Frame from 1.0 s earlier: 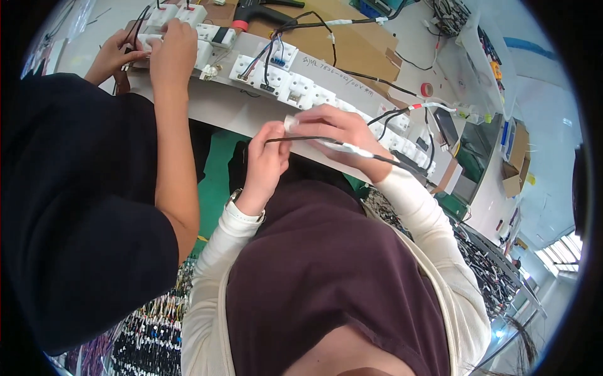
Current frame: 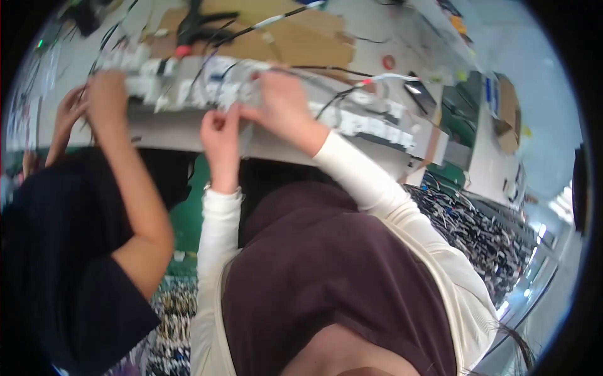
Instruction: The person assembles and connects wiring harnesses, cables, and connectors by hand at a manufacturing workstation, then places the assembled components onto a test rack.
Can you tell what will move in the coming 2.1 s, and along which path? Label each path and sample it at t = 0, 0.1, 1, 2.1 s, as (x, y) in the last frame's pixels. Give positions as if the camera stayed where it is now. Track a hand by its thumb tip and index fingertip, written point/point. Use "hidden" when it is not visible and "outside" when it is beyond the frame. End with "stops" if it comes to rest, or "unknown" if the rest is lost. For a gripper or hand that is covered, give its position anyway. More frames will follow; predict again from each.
black cable harness with white ends and red label: (278, 69) (285, 79) (246, 131) (237, 155)
left hand: (233, 107)/(230, 118) (228, 107)/(227, 118) (227, 104)/(237, 110) (242, 128)/(239, 124)
right hand: (242, 114)/(256, 83) (263, 141)/(268, 108) (282, 126)/(282, 122) (273, 116)/(260, 112)

